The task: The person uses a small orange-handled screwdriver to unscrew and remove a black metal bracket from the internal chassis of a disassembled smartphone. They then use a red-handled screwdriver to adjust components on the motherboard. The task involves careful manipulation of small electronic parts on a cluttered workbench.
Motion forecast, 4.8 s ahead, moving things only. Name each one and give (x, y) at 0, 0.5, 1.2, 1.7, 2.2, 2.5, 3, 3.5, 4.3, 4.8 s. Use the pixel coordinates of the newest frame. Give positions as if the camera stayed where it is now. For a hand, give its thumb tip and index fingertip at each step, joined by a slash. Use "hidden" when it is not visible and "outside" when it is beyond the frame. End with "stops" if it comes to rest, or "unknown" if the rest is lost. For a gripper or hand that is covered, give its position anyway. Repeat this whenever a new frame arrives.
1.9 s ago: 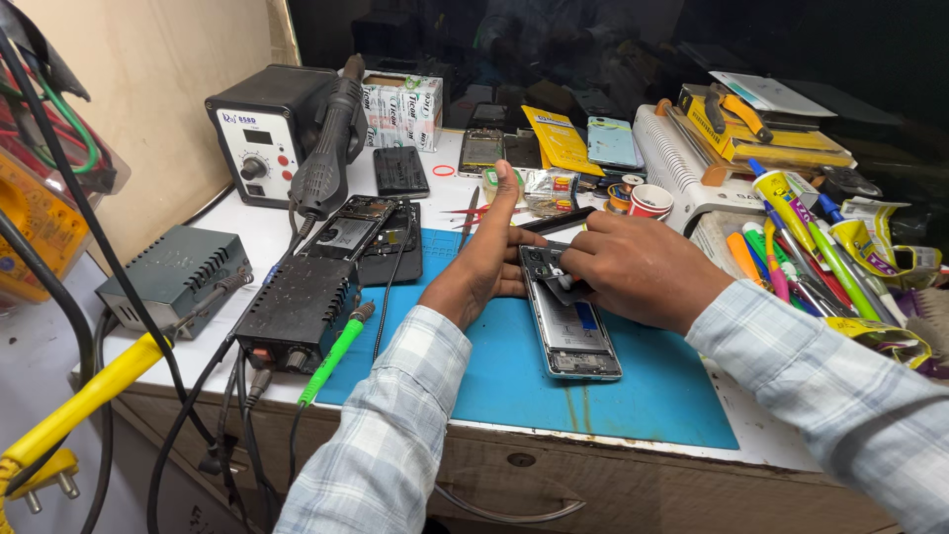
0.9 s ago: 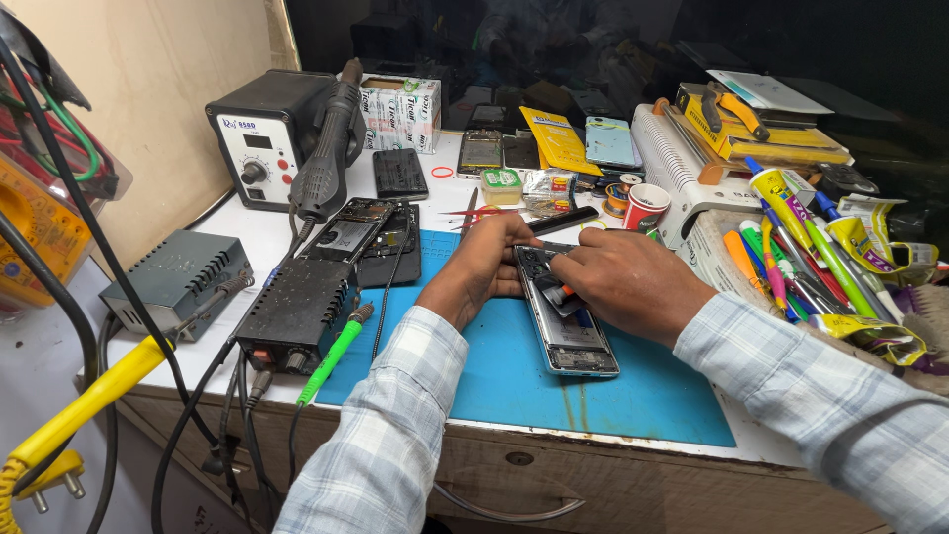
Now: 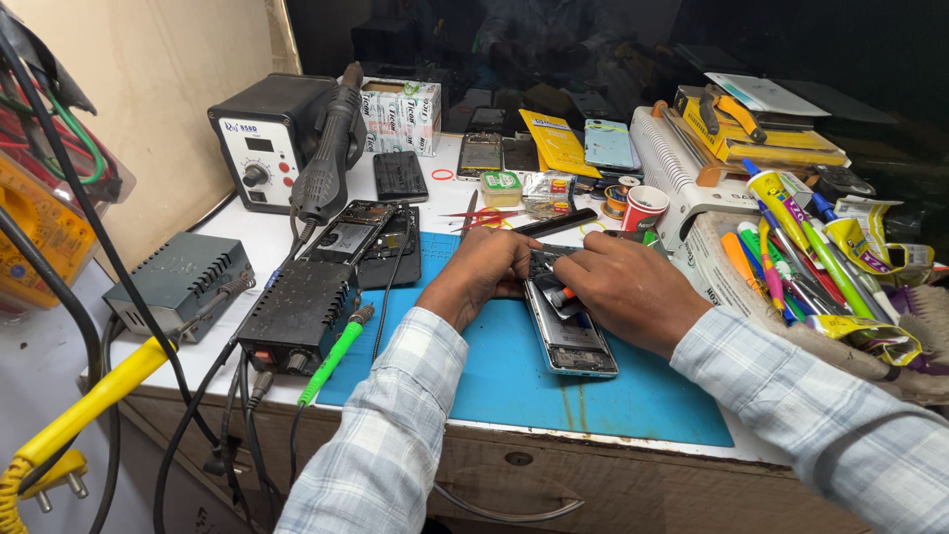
opened smartphone with exposed battery: (568, 311) (569, 310) (577, 290) (586, 283) (585, 283) (580, 282) (578, 283) (544, 273) (548, 272) (538, 279)
black metal bracket with flap: (549, 271) (550, 268) (574, 243) (583, 236) (586, 235) (583, 237) (583, 238) (564, 232) (573, 230) (559, 235)
small orange-handled screwdriver: (568, 294) (571, 298) (604, 306) (616, 301) (619, 296) (621, 290) (626, 288) (625, 284) (638, 273) (642, 215)
left hand: (525, 266)/(541, 252) (530, 240)/(544, 244) (549, 257)/(570, 198) (561, 257)/(573, 185) (560, 252)/(562, 187) (557, 244)/(559, 196) (559, 246)/(553, 195) (536, 230)/(545, 206) (543, 228)/(554, 198) (528, 235)/(538, 212)
right hand: (581, 285)/(580, 279) (582, 288)/(585, 285) (603, 279)/(598, 267) (617, 274)/(606, 260) (617, 276)/(610, 261) (609, 266)/(608, 256) (608, 269)/(608, 250) (592, 268)/(603, 251) (600, 264)/(614, 212) (652, 202)/(638, 175)

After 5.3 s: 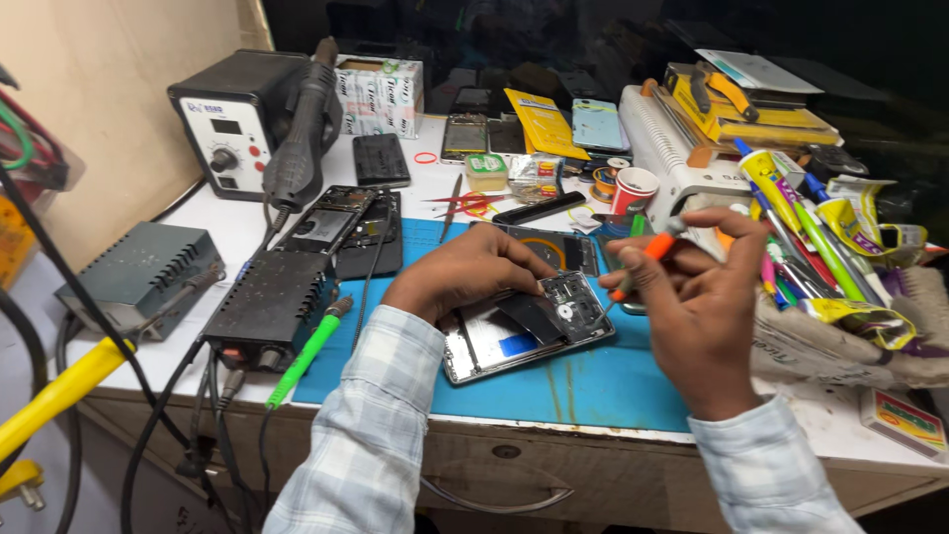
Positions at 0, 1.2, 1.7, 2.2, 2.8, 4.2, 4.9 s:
black metal bracket with flap: (566, 310) (556, 303) (557, 302) (557, 302) (557, 302) (555, 294) (553, 287)
small orange-handled screwdriver: (652, 252) (629, 268) (619, 267) (625, 268) (629, 272) (609, 305) (604, 307)
left hand: (533, 293)/(555, 279) (520, 285)/(531, 270) (522, 286)/(532, 269) (519, 285)/(532, 269) (521, 286)/(532, 271) stops
right hand: (633, 252)/(684, 218) (597, 286)/(654, 245) (626, 271)/(648, 237) (649, 257)/(659, 240) (628, 261)/(665, 239) (569, 341)/(589, 299) (593, 320)/(583, 287)

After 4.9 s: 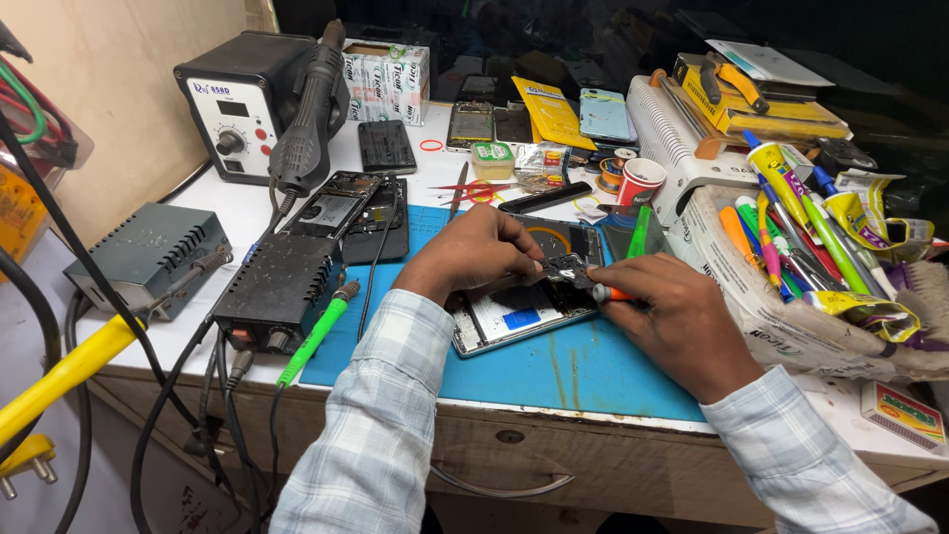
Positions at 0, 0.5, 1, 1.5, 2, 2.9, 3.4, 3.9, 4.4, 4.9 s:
opened smartphone with exposed battery: (526, 311) (528, 310) (528, 310) (531, 312) (529, 309) (525, 308) (526, 307) (526, 307) (526, 312) (530, 250)
black metal bracket with flap: (565, 274) (556, 269) (545, 235) (543, 231) (545, 231) (526, 188) (543, 233) (525, 225) stops
small orange-handled screwdriver: (617, 294) (620, 265) (603, 222) (596, 230) (603, 243) (603, 247) (628, 224) (628, 208) (645, 203) (684, 190)
left hand: (534, 274)/(538, 263) (526, 267)/(538, 261) (542, 278)/(531, 246) (540, 267)/(525, 245) (539, 255)/(521, 258) (526, 220)/(512, 220) (519, 225)/(511, 233) (488, 208)/(485, 203) (544, 358)/(499, 276) (539, 246)/(514, 227)
right hand: (605, 307)/(596, 274) (597, 273)/(595, 250) (567, 228)/(590, 239) (565, 234)/(571, 219) (554, 298)/(576, 249) (550, 298)/(579, 255) (579, 232)/(598, 224) (616, 210)/(611, 178) (635, 208)/(633, 188) (670, 185)/(670, 173)

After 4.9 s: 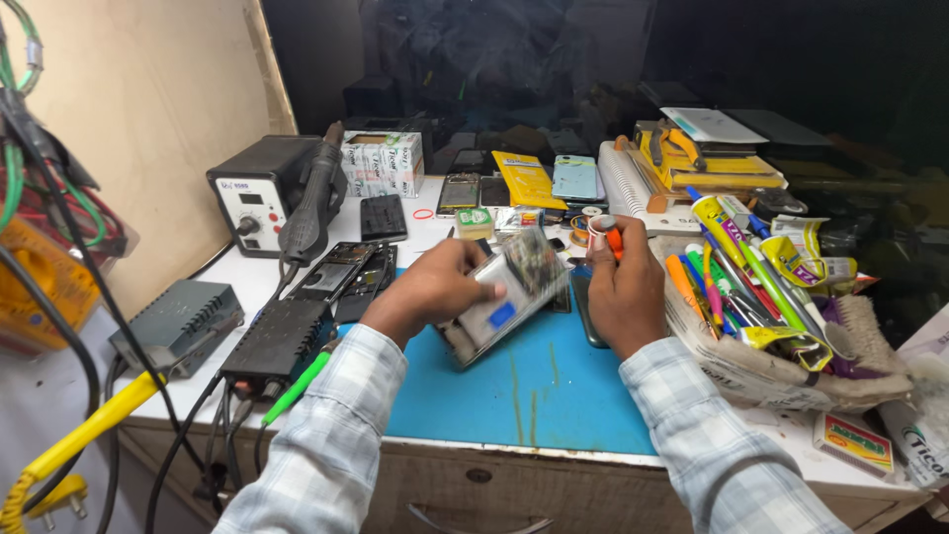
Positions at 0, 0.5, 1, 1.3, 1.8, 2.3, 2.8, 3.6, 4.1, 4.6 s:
opened smartphone with exposed battery: (501, 297) (520, 249) (526, 248) (528, 248) (527, 250) (524, 249) (534, 231) (549, 226) (544, 227) (541, 226)
small orange-handled screwdriver: (614, 240) (581, 218) (572, 229) (569, 233) (564, 242) (572, 237) (591, 234) stops
left hand: (499, 292)/(482, 277) (516, 246)/(514, 230) (520, 247)/(520, 227) (522, 249)/(519, 222) (520, 250)/(516, 223) (517, 246)/(511, 224) (525, 243)/(520, 220) (526, 246)/(530, 220) stops
right hand: (601, 237)/(602, 227) (549, 222)/(560, 216) (541, 233)/(547, 225) (542, 232)/(546, 221) (563, 243)/(540, 222) (540, 238)/(554, 234) (551, 227)/(553, 223) stops

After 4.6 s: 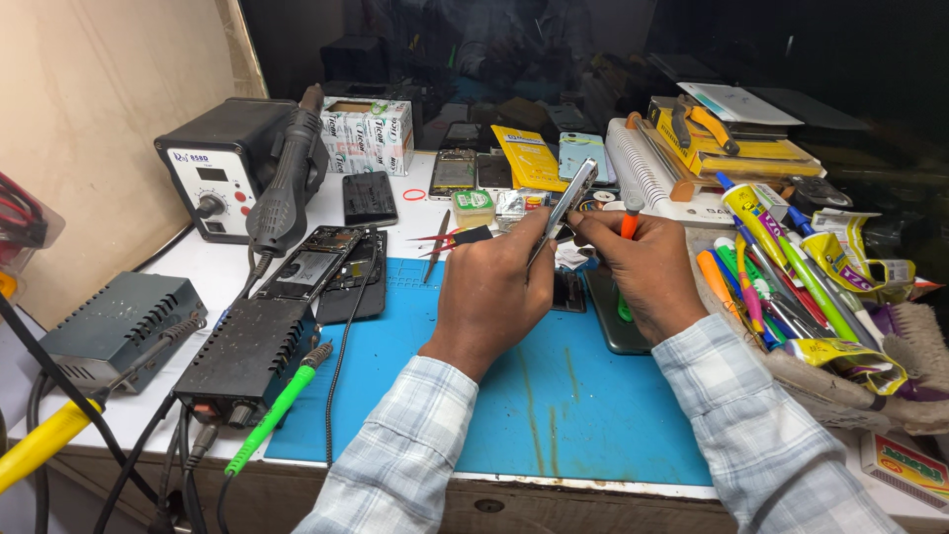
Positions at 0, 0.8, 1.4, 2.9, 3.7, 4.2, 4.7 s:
opened smartphone with exposed battery: (558, 220) (575, 226) (517, 213) (464, 225) (462, 227) (484, 252) (480, 262)
small orange-handled screwdriver: (629, 225) (633, 227) (634, 224) (575, 252) (577, 252) (561, 263) (592, 228)
left hand: (548, 243)/(550, 217) (539, 254)/(562, 219) (515, 222)/(500, 201) (480, 213)/(457, 197) (476, 213)/(455, 198) (489, 217)/(479, 206) (485, 223)/(472, 212)
right hand: (576, 222)/(572, 225) (586, 229)/(584, 223) (578, 222)/(573, 222) (546, 260)/(538, 262) (538, 264)/(534, 262) (528, 279)/(530, 285) (584, 218)/(564, 217)

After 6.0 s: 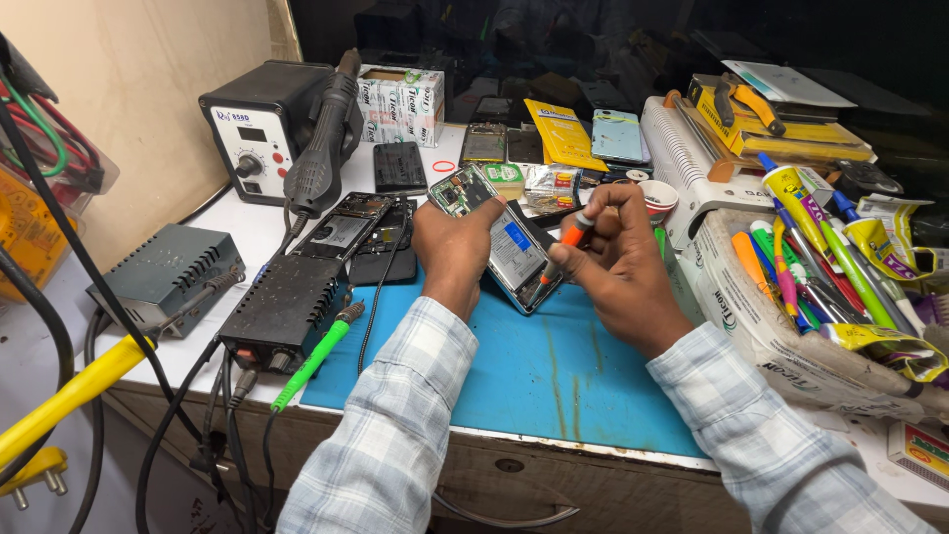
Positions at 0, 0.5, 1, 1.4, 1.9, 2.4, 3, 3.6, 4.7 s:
opened smartphone with exposed battery: (500, 239) (503, 220) (505, 204) (504, 204) (503, 206) (506, 209) (526, 229) (529, 235) (520, 227)
small orange-handled screwdriver: (566, 245) (644, 208) (619, 230) (617, 232) (618, 232) (621, 230) (599, 240) (600, 241) (623, 231)
left hand: (502, 204)/(489, 196) (510, 180)/(494, 177) (513, 160)/(498, 158) (512, 158)/(497, 157) (510, 164)/(493, 163) (511, 165)/(494, 164) (536, 182)/(514, 182) (542, 189)/(526, 185) (529, 181)/(511, 182)
right hand: (554, 249)/(588, 214) (614, 200)/(606, 190) (587, 236)/(579, 236) (577, 238)/(575, 245) (578, 239)/(572, 237) (578, 230)/(573, 222) (573, 248)/(584, 232) (574, 243)/(580, 227) (578, 232)/(578, 228)

